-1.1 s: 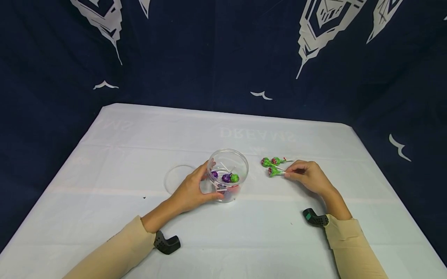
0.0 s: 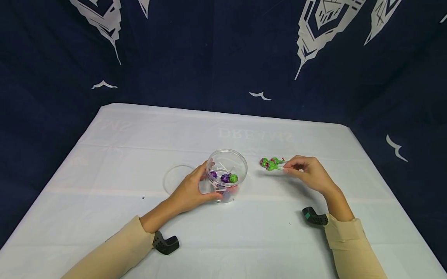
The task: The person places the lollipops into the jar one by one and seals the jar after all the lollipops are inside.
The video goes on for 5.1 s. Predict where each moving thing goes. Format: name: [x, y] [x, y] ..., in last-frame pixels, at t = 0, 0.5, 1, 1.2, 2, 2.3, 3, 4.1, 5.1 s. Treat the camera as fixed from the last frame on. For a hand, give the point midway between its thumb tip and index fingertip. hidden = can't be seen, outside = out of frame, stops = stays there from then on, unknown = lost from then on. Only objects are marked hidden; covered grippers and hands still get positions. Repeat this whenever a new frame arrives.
green-wrapped lollipop: hidden [271, 162] [263, 156] [259, 155] [246, 154] [243, 156] [225, 180] stops

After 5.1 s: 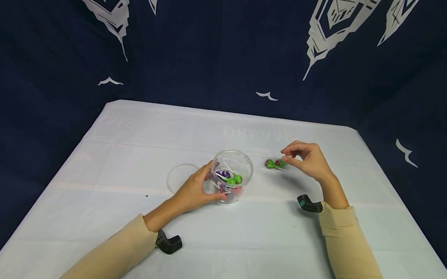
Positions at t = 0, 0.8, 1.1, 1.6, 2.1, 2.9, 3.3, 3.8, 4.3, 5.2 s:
green-wrapped lollipop: [281, 164] [281, 164] [281, 164] [281, 164] [281, 163] [281, 162] [282, 160] [282, 155] [281, 153] [274, 154]
right hand: [287, 157] [297, 157] [298, 159] [296, 161] [296, 164] [297, 165] [298, 163] [300, 159] [300, 156] [294, 155]

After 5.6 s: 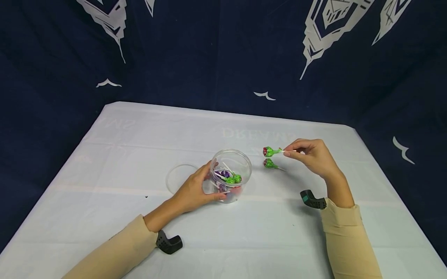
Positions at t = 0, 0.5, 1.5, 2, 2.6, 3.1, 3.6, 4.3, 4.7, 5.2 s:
green-wrapped lollipop: [270, 152] [265, 152] [251, 155] [240, 161] hidden hidden hidden hidden hidden hidden
right hand: [289, 153] [285, 153] [273, 154] [262, 160] [258, 159] [260, 159] [263, 157] [272, 154] [277, 154] [281, 160]

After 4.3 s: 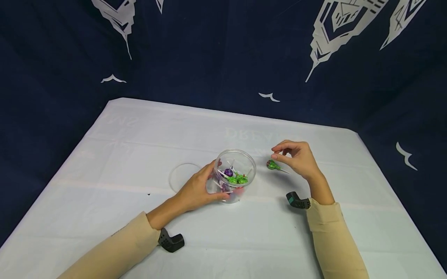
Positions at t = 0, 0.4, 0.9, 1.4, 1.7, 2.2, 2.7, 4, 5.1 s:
green-wrapped lollipop: [272, 165] [272, 165] [272, 165] [272, 165] [273, 165] [274, 165] [274, 165] [277, 161] [274, 155]
right hand: [277, 155] [282, 155] [285, 161] [285, 166] [286, 168] [286, 170] [286, 170] [288, 166] [288, 160]

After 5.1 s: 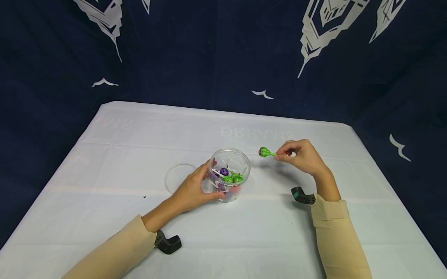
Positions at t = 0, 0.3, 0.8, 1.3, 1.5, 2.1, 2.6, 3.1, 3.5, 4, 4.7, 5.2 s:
green-wrapped lollipop: [265, 152] [263, 151] [261, 150] [255, 151] [251, 152] [239, 154] [233, 156] hidden hidden hidden hidden hidden
left hand: [224, 176] [224, 176] [224, 176] [224, 175] [224, 176] [224, 176] [224, 176] [224, 176] [224, 176] [224, 176] [224, 176] [212, 172]
right hand: [281, 157] [280, 156] [278, 155] [273, 156] [270, 156] [259, 157] [252, 157] [251, 155] [253, 154] [248, 165] [239, 173] [240, 173]

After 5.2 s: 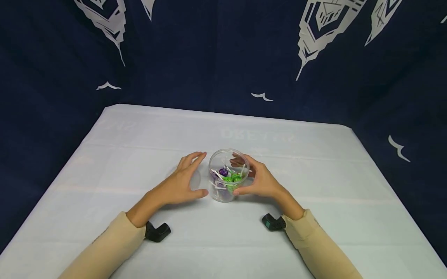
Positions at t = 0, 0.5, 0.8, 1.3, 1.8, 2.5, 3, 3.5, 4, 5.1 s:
clear round plastic lid: [190, 179] [190, 179] [184, 178] [191, 150] [220, 161] [233, 163] stops
left hand: [211, 172] [191, 180] [187, 175] [193, 149] [221, 161] [236, 165] [235, 163] [232, 165] stops

